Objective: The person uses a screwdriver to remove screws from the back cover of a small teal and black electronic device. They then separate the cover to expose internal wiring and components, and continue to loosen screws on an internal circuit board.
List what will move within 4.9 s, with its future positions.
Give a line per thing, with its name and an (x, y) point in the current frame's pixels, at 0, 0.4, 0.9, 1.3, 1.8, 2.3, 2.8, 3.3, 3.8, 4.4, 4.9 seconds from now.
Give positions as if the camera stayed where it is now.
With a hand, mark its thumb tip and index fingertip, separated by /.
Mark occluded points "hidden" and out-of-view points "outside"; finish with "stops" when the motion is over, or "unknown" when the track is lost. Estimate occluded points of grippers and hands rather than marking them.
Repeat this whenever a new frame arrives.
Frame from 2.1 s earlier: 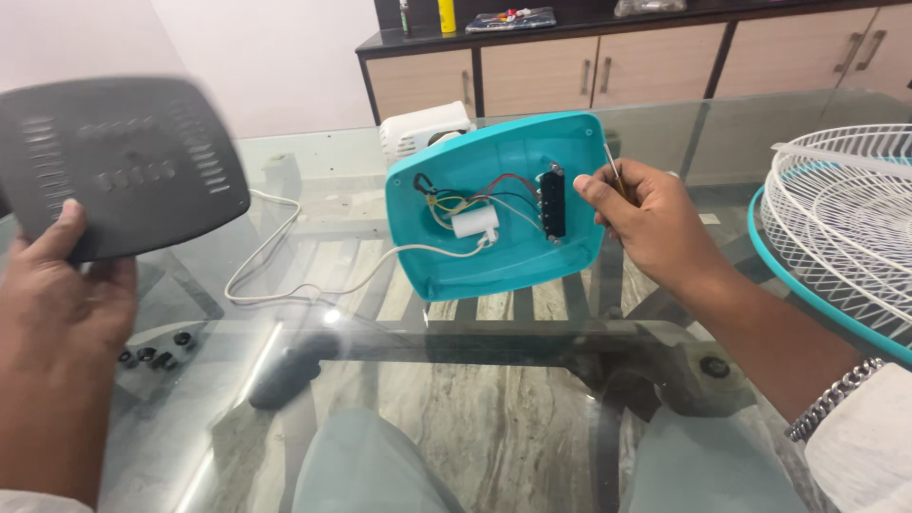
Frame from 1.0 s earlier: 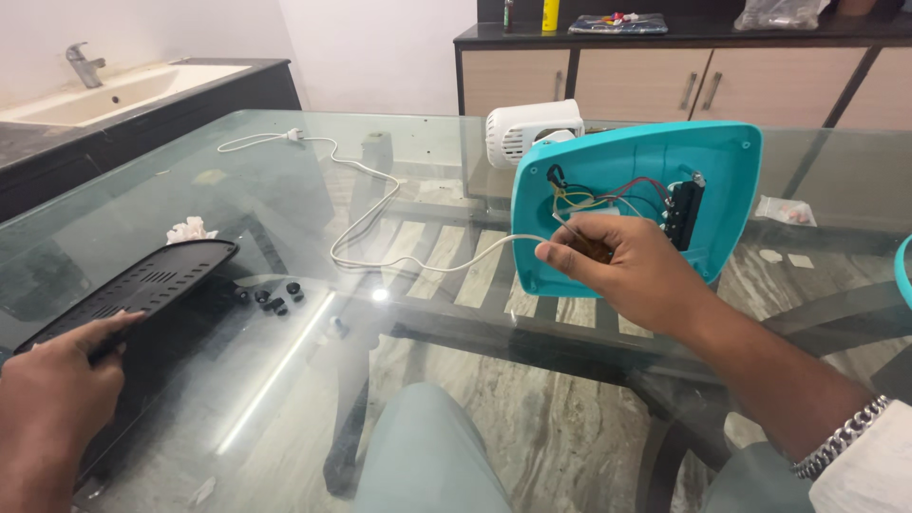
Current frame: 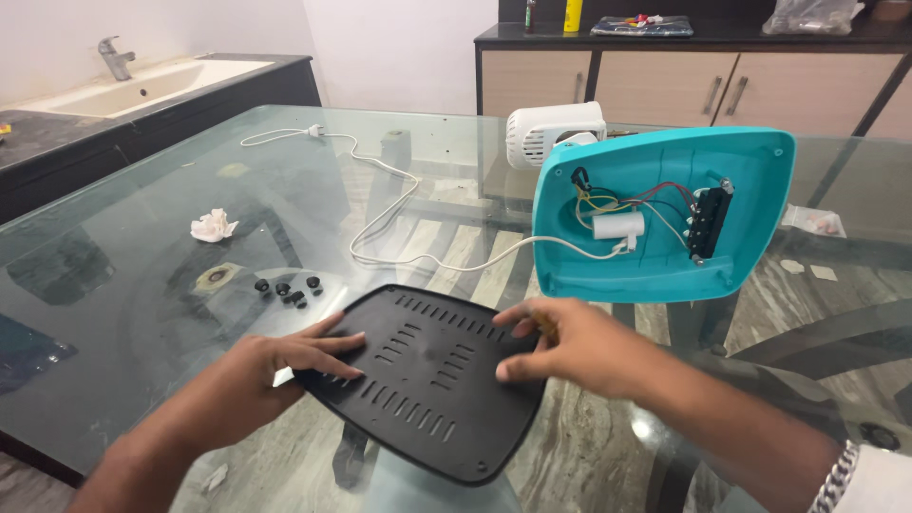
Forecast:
black vented base cover: (423, 376) (399, 380) (386, 367) (390, 365) (391, 367) (386, 369) (338, 354) (286, 329) (294, 330) stops
yellow-handled screwdriver: (543, 326) (495, 351) (486, 337) (489, 334) (488, 330) (513, 323) (519, 323) (520, 322) (524, 325) (501, 317) (455, 288)
bunch of black rubber feet: (289, 291) (289, 291) (286, 288) (283, 277) (383, 328) (277, 318) stops
left hand: (315, 394)/(360, 375) (280, 313)/(276, 274) (315, 290)/(316, 284) (302, 288)/(300, 278) (408, 353)/(418, 344) (325, 300)/(323, 281) (269, 307)/(273, 298) (230, 285)/(223, 276) (294, 311)/(300, 300) stops
right hand: (502, 378)/(497, 321) (466, 400)/(473, 351) (455, 387)/(464, 345) (458, 386)/(471, 347) (457, 387)/(471, 344) (484, 378)/(513, 358) (479, 371)/(497, 343) (478, 362)/(501, 347) (479, 362)/(501, 347) (462, 358)/(483, 349) (422, 324)/(433, 318)

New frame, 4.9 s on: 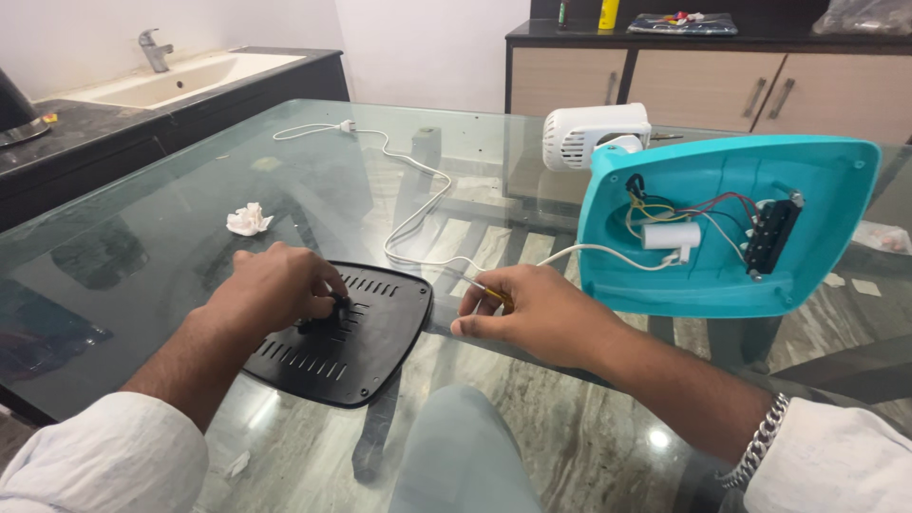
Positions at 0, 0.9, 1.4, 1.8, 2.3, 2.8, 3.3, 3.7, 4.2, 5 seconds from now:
yellow-handled screwdriver: (493, 295) (496, 299) (511, 278) (507, 276) (508, 274) (489, 262) (492, 259) (490, 259) (491, 259) (505, 255)
single black rubber foot: hidden (434, 282) (467, 250) (462, 249) (463, 251) (440, 237) (440, 227) stops
left hand: (323, 310)/(338, 298) (429, 301)/(442, 273) (324, 301)/(331, 280) (324, 302)/(336, 287) (319, 299)/(332, 278) (416, 241)/(399, 206) (433, 237)/(414, 200) (431, 236)/(414, 206) (429, 231)/(410, 202) (438, 238)/(422, 192)
right hand: (458, 330)/(469, 323) (450, 288)/(446, 287) (474, 250)/(475, 247) (470, 251)/(472, 247) (470, 251)/(470, 250) (451, 238)/(450, 235) (459, 228)/(451, 228) (459, 229)/(450, 229) (455, 230)/(446, 230) (464, 230)/(456, 228)

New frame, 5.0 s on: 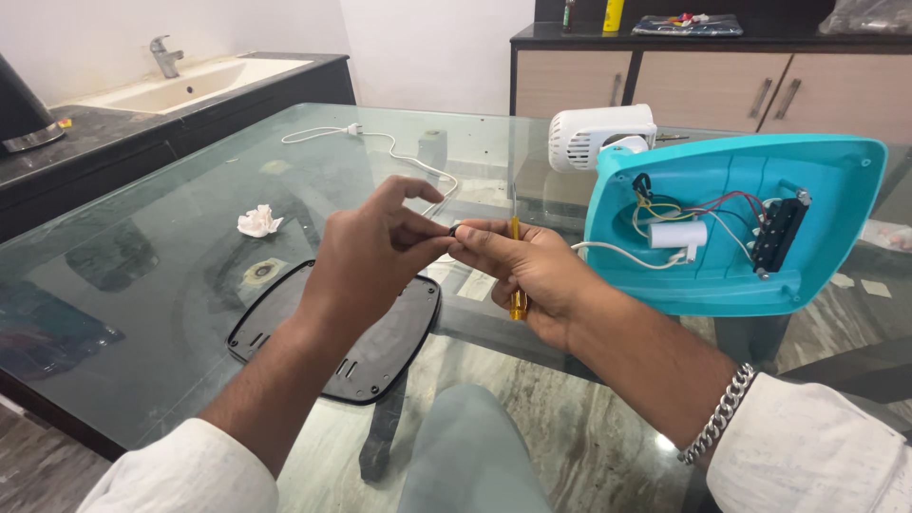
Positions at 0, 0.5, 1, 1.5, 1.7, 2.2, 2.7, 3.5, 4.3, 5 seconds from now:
yellow-handled screwdriver: (516, 259) (529, 259) (538, 258) (538, 258) (532, 262) (557, 280) (738, 305) (882, 302) (857, 292) (865, 292)
teal fan base with white motor: (731, 225) (731, 225) (731, 225) (731, 225) (731, 225) (731, 225) (731, 225) (731, 225) (736, 250) (733, 248)
single black rubber foot: (455, 231) (471, 232) (481, 231) (479, 232) (472, 239) hidden hidden hidden hidden hidden
left hand: (448, 242)/(432, 196) (466, 240)/(451, 203) (479, 239)/(463, 201) (477, 242)/(464, 194) (474, 244)/(474, 204) (401, 273)/(395, 260) (343, 297)/(347, 284) (648, 174)/(635, 137) (785, 185)/(820, 146) (774, 196)/(825, 142)
right hand: (474, 234)/(466, 232) (484, 234)/(481, 233) (497, 236)/(490, 235) (495, 235)/(486, 235) (489, 241)/(480, 241) (509, 252)/(503, 258) (739, 238)/(726, 241) (906, 266)/(842, 256) (864, 257)/(813, 262) (863, 252)/(832, 253)

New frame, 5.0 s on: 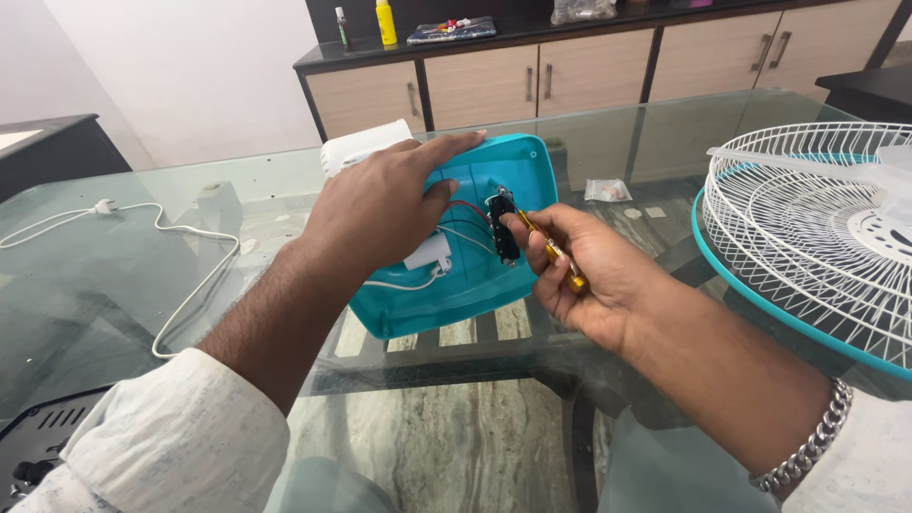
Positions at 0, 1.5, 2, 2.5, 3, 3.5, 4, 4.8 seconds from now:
yellow-handled screwdriver: (546, 244) (556, 209) (574, 232) (555, 216) (557, 220) (570, 234) (557, 209) (578, 228)
left hand: (452, 186)/(473, 130) (467, 191)/(486, 128) (469, 197)/(495, 126) (471, 201)/(493, 127) (464, 205)/(489, 129) (464, 209)/(489, 126) (467, 212)/(489, 127) (467, 216)/(491, 126)
right hand: (534, 212)/(516, 219) (551, 213)/(543, 201) (567, 195)/(543, 197) (543, 205)/(522, 201) (552, 201)/(529, 213) (556, 205)/(536, 207) (562, 212)/(545, 189) (566, 194)/(521, 203)

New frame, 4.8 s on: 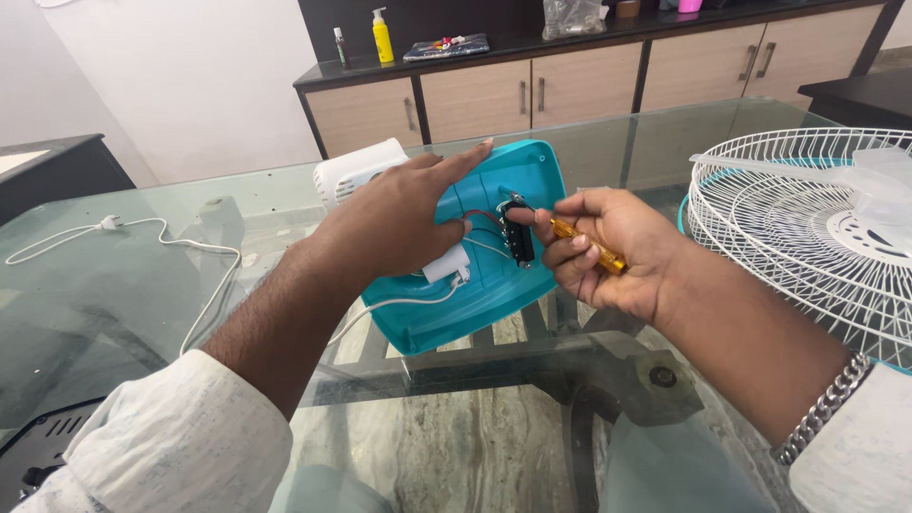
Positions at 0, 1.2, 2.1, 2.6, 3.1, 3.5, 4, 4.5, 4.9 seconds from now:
yellow-handled screwdriver: (573, 237) (568, 195) (643, 233) (627, 240) (613, 254) (605, 251) (577, 259) (569, 257) (571, 255)
teal fan base with white motor: (462, 247) (463, 246) (456, 242) (456, 242) (456, 242) (452, 249) (433, 250) (434, 249) (439, 246)
left hand: (464, 227)/(486, 140) (465, 228)/(484, 139) outside/(759, 486) (631, 477)/(684, 462) (490, 348)/(490, 329) (434, 358)/(438, 348) (401, 381)/(400, 364) (263, 393)/(261, 381) (219, 411)/(216, 395)
right hand: (560, 204)/(517, 213) (554, 199)/(573, 181) (621, 228)/(616, 259) (615, 243)/(602, 264) (584, 259)/(582, 275) (554, 267)/(573, 249) (539, 275)/(541, 268) (532, 274)/(538, 270) (524, 273)/(537, 258)

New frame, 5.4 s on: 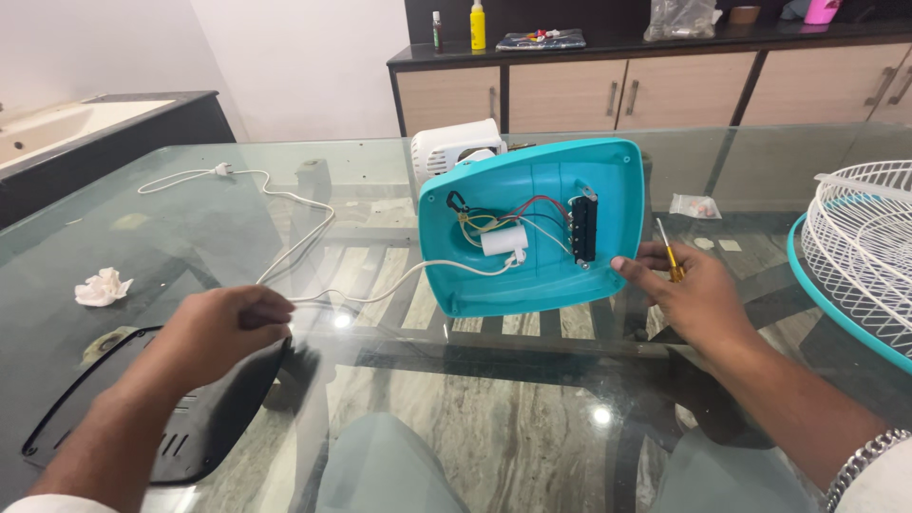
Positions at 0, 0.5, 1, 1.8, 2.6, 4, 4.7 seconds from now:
yellow-handled screwdriver: (671, 258) (672, 256) (692, 238) (629, 328) (625, 329) (625, 333) (613, 327)
left hand: (285, 329)/(284, 313) (264, 344)/(265, 323) (299, 294)/(294, 278) (576, 183)/(580, 121) (584, 221)/(558, 123) (580, 232)/(545, 147) (583, 229)/(548, 144)
right hand: (619, 264)/(632, 258) (620, 261)/(634, 259) (691, 237)/(675, 249) (624, 298)/(594, 302) (616, 299)/(592, 300) (607, 297)/(593, 299) (614, 303)/(582, 302)

